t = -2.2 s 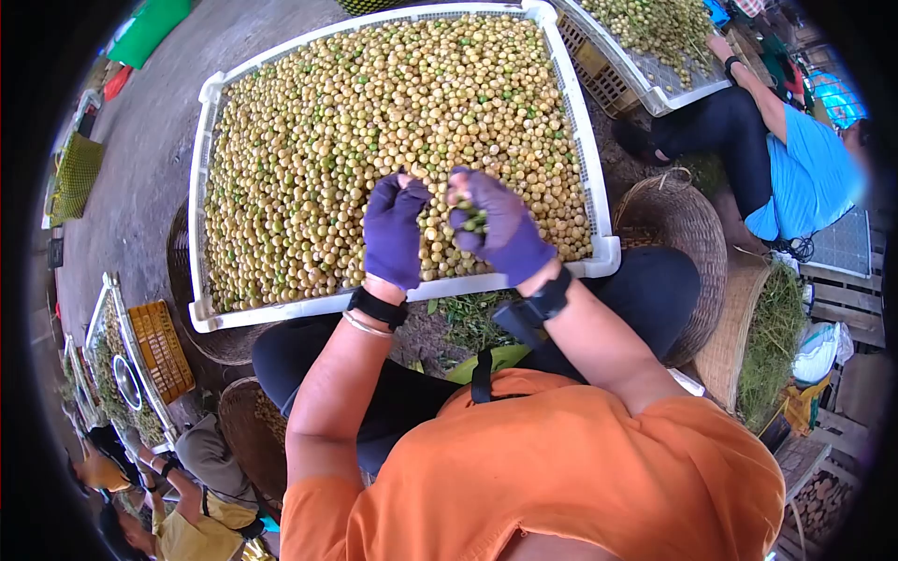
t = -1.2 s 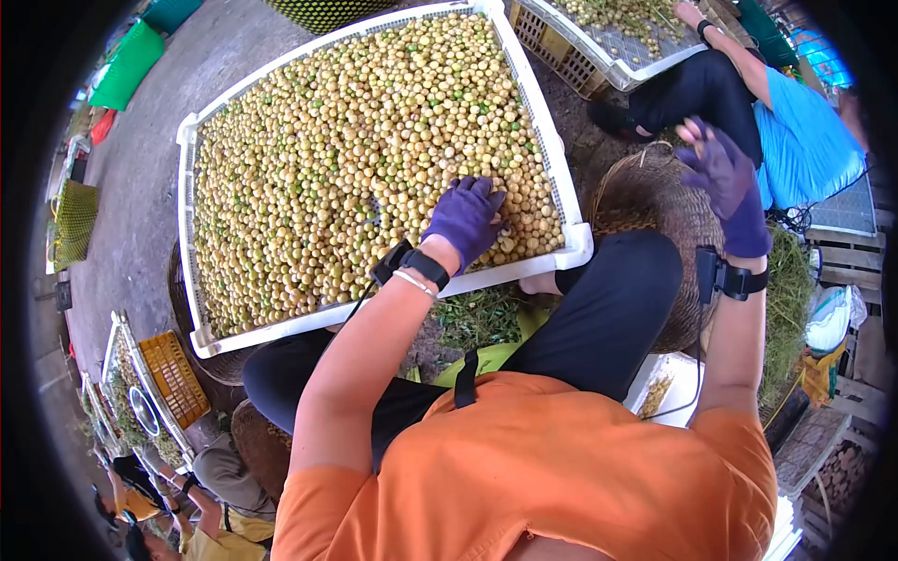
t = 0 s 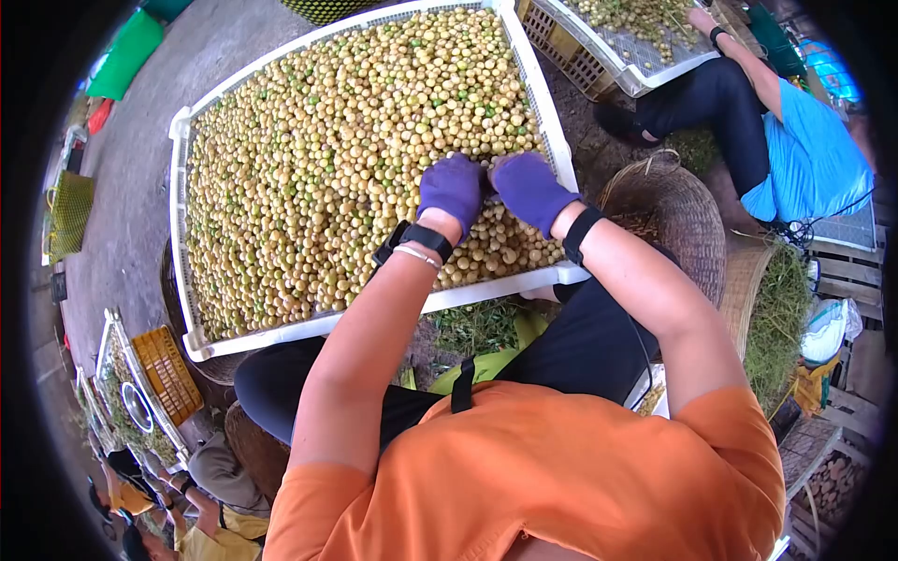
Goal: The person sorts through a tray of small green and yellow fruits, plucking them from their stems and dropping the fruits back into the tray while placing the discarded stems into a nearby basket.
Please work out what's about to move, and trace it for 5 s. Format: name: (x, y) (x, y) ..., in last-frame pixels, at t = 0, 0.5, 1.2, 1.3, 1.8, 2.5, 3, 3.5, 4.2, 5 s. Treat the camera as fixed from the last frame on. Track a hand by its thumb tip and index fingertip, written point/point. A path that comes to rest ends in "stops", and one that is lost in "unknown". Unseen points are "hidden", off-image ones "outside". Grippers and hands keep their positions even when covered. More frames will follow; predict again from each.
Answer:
left hand: (484, 180)/(474, 177) (513, 158)/(507, 144) (493, 160)/(495, 157) (498, 155)/(502, 149) (508, 161)/(504, 155) (482, 125)/(488, 123) (473, 144)/(480, 140) (478, 173)/(485, 166) (470, 178)/(472, 177) (471, 185)/(473, 194)
right hand: (501, 179)/(503, 179) (540, 147)/(542, 146) (527, 153)/(529, 151) (530, 138)/(530, 137) (513, 131)/(513, 130) (545, 162)/(546, 162) (539, 158)/(538, 153) (539, 161)/(538, 158) (528, 115)/(505, 131) (490, 174)/(490, 181)

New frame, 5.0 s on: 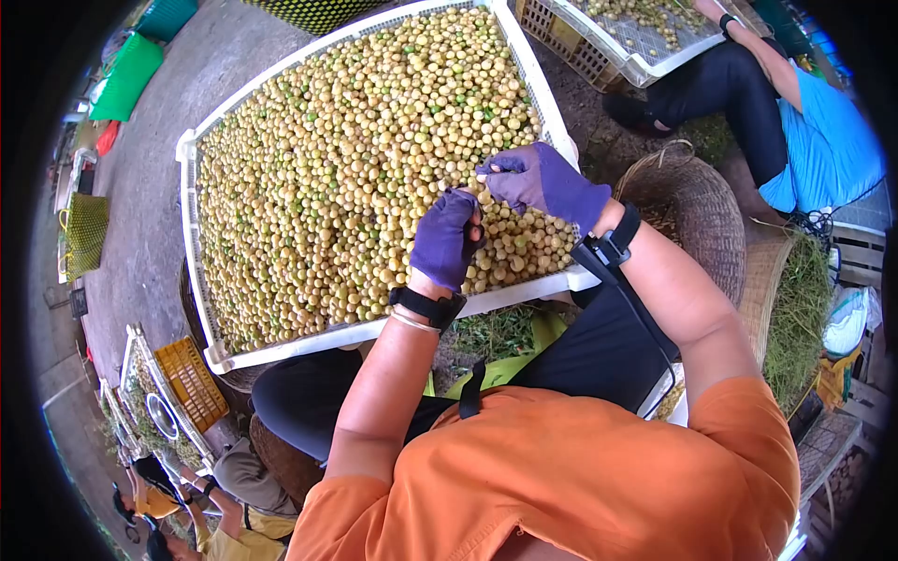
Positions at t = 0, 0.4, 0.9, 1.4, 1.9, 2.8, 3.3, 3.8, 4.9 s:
left hand: (469, 196)/(473, 206) (477, 214)/(482, 216) (499, 208)/(500, 207) (465, 153)/(465, 153) (485, 164)/(474, 166) (477, 144)/(481, 140) (485, 165)/(476, 171) (477, 160)/(470, 160) (469, 153)/(463, 152)
right hand: (488, 184)/(489, 190) (479, 201)/(480, 192) (509, 139)/(512, 135) (513, 140)/(516, 145) (510, 145)/(512, 141) (534, 85)/(523, 92) (495, 156)/(493, 153) (522, 83)/(508, 83) (498, 161)/(498, 162)

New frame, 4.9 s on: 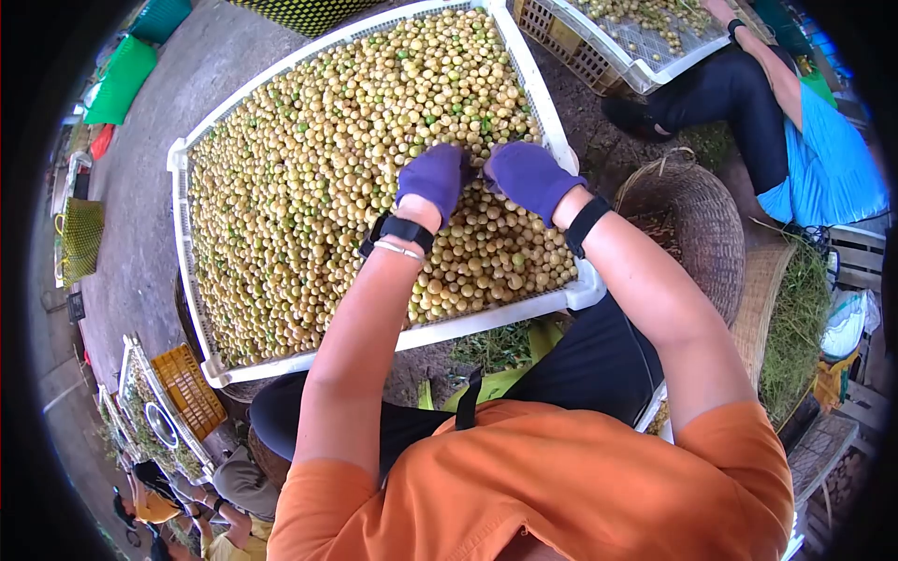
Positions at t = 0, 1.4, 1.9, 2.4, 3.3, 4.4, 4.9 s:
left hand: (466, 167)/(459, 165) (456, 145)/(454, 148) (455, 155)/(453, 154) (462, 157)/(459, 150) (485, 156)/(486, 152) (484, 104)/(488, 111) (472, 131)/(476, 131)
right hand: (496, 175)/(496, 175) (528, 81)/(516, 83) (497, 140)/(496, 138) (522, 88)/(514, 98) (666, 149)/(672, 154) (530, 109)/(525, 109) (525, 118)/(525, 121)

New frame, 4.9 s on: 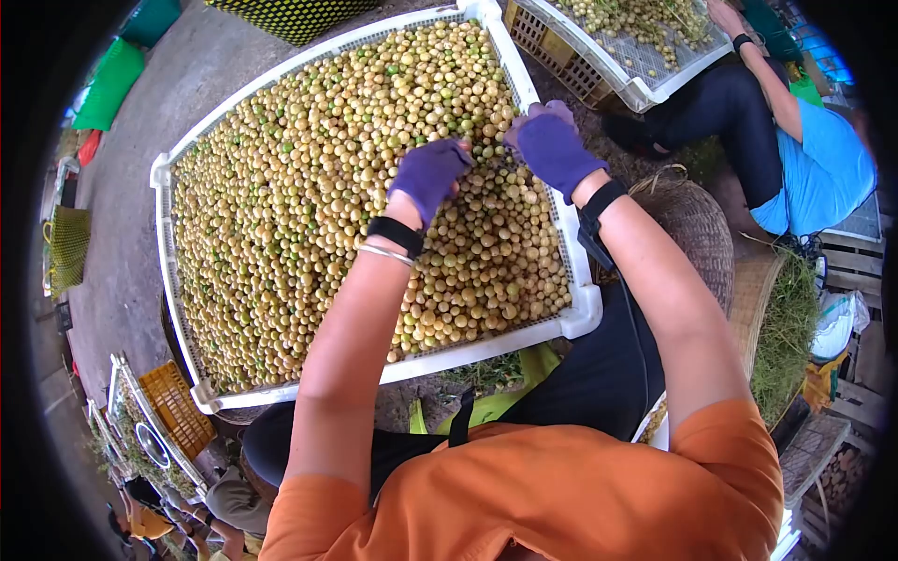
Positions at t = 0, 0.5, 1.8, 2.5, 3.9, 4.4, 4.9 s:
handful of green fruits and stems: hidden hidden hidden hidden (511, 113) (516, 121) (497, 150)
left hand: (466, 156)/(469, 155) (483, 146)/(470, 154) (502, 171)/(493, 169) (446, 123)/(453, 124) (461, 127)/(451, 129) (434, 95)/(452, 108) (442, 134)/(506, 119)
right hand: (521, 141)/(520, 143) (495, 139)/(492, 136) (516, 145)/(517, 135) (505, 142)/(504, 142) (511, 85)/(501, 89) (514, 88)/(500, 104) (466, 156)/(481, 144)

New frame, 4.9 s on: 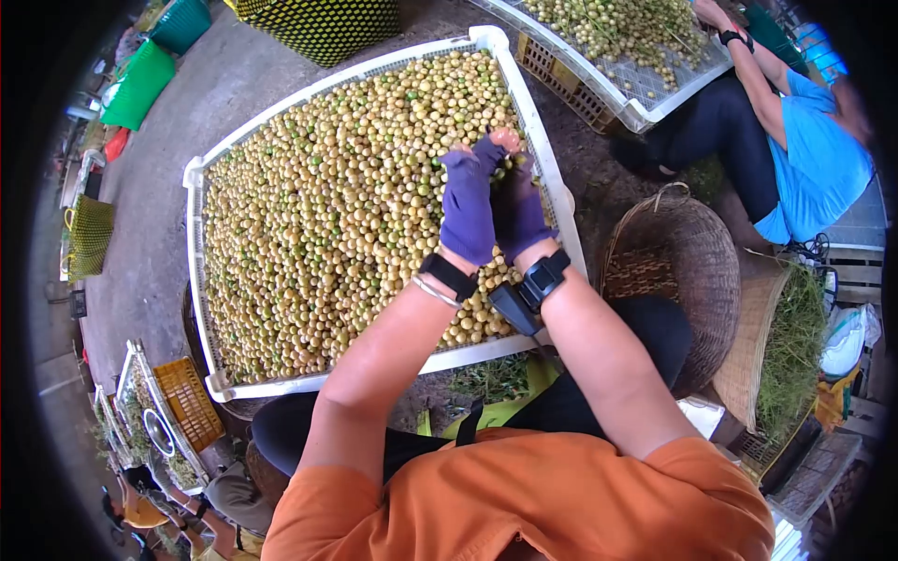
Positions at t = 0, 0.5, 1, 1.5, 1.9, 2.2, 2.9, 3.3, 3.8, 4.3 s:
handful of green fruits and stems: (502, 168) (553, 209) (690, 295) hidden hidden hidden hidden hidden hidden hidden
left hand: (448, 150)/(504, 138) (440, 167)/(447, 166) (536, 217)/(533, 215) (529, 170)/(522, 174) (527, 193)/(518, 196) (433, 228)/(439, 226) (436, 206)/(448, 203) (438, 225)/(456, 219) (443, 262)/(453, 263) (412, 254)/(442, 259)
right hand: (474, 173)/(488, 164) (552, 176)/(544, 184) (711, 267)/(714, 267) (730, 123)/(687, 90) (490, 141)/(497, 138) (463, 163)/(467, 155) (464, 176)/(467, 181) (456, 224)/(448, 213) (462, 266)/(444, 254) (452, 235)/(444, 239)

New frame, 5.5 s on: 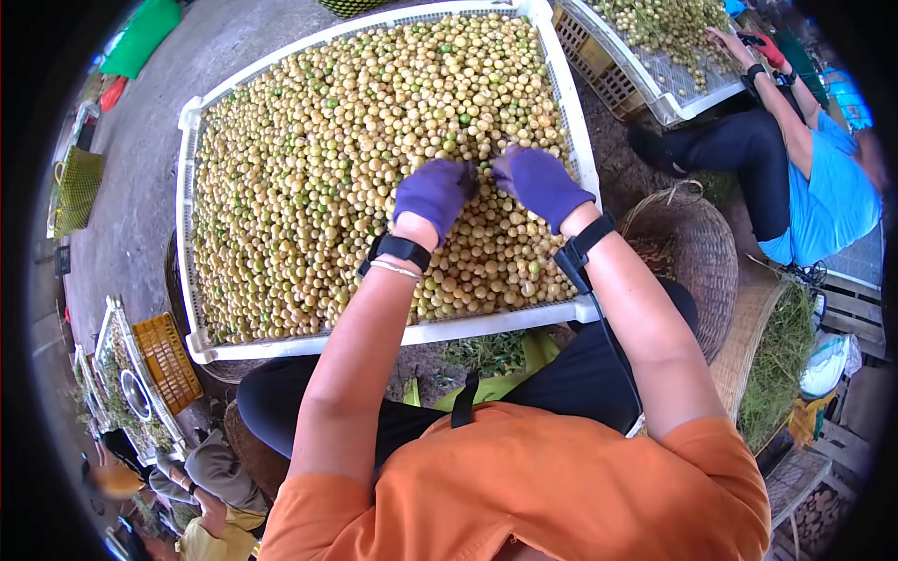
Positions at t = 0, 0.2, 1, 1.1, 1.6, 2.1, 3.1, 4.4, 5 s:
left hand: (469, 176)/(458, 174) (451, 202)/(436, 202) (485, 193)/(470, 192) (483, 193)/(465, 192) (457, 203)/(451, 202) (440, 180)/(439, 170) (452, 178)/(444, 181) (462, 235)/(449, 236) (431, 170)/(430, 163)
right hand: (499, 176)/(504, 171) (508, 182)/(509, 178) (512, 152)/(520, 155) (510, 173)/(520, 171) (514, 188)/(519, 186) (496, 172)/(497, 168) (491, 166)/(493, 165) (482, 141)/(476, 143) (476, 146)/(477, 152)

